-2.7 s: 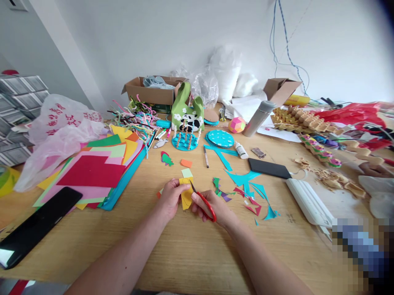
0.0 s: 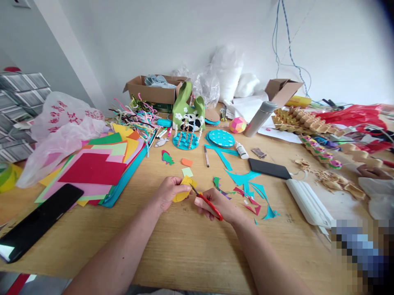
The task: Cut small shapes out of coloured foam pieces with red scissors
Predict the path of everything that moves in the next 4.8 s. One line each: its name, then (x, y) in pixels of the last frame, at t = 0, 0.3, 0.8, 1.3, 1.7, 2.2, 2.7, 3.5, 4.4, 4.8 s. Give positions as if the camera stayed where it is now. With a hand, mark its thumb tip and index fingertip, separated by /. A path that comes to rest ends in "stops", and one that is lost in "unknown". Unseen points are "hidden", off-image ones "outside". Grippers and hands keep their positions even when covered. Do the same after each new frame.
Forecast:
yellow foam piece: (184, 189) (184, 188) (185, 185) (186, 186) (186, 186) (186, 185) (187, 186) (188, 186) (186, 186) (192, 192)
left hand: (193, 188)/(193, 188) (195, 188)/(194, 188) (193, 187)/(191, 188) (193, 188)/(192, 189) (193, 188)/(192, 190) (193, 187)/(192, 188) (192, 186)/(192, 189) (194, 188)/(193, 190) (192, 180)/(188, 179) (195, 185)/(192, 183)
right hand: (190, 203)/(203, 213) (191, 200)/(202, 211) (190, 200)/(201, 212) (191, 200)/(199, 212) (190, 200)/(199, 212) (191, 200)/(201, 212) (191, 200)/(200, 213) (191, 199)/(198, 213) (193, 197)/(198, 213) (193, 195)/(201, 211)

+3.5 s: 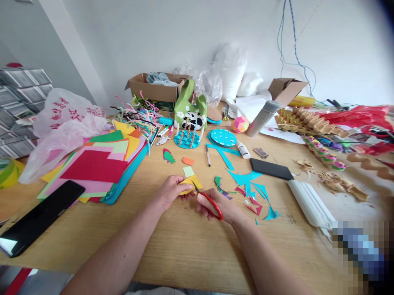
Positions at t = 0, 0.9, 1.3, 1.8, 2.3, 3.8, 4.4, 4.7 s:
yellow foam piece: (190, 185) (188, 184) (193, 191) (193, 191) (194, 192) stops
left hand: (195, 187)/(195, 189) (193, 179)/(189, 177) (196, 184)/(193, 181) (195, 183)/(192, 185) (196, 184)/(192, 185) (197, 185)/(194, 187) stops
right hand: (193, 198)/(200, 212) (194, 196)/(199, 212) (195, 194)/(202, 210) (194, 195)/(201, 210) (195, 195)/(202, 212) (199, 191)/(197, 210) (195, 195)/(196, 209) (195, 195)/(196, 209)

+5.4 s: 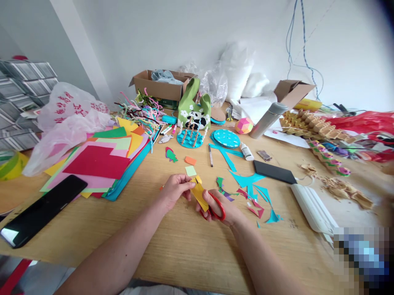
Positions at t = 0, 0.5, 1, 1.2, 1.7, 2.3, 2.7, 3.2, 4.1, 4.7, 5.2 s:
right hand: (199, 193)/(196, 211) (200, 203)/(197, 210) (204, 208)/(194, 211) (204, 223)/(192, 209) (196, 227)/(190, 210) (194, 205)/(197, 210) (193, 205)/(198, 211) (193, 201)/(198, 209) stops

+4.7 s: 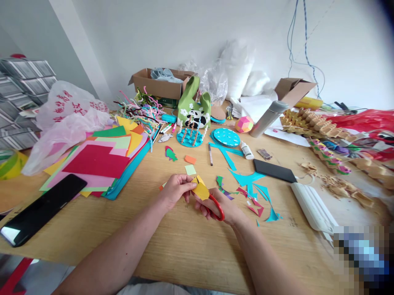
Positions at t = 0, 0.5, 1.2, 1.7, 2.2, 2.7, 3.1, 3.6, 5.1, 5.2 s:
yellow foam piece: (201, 189) (200, 189) (199, 190) (198, 190) (196, 191) (195, 192) (192, 194) (192, 195) (187, 194) (186, 194)

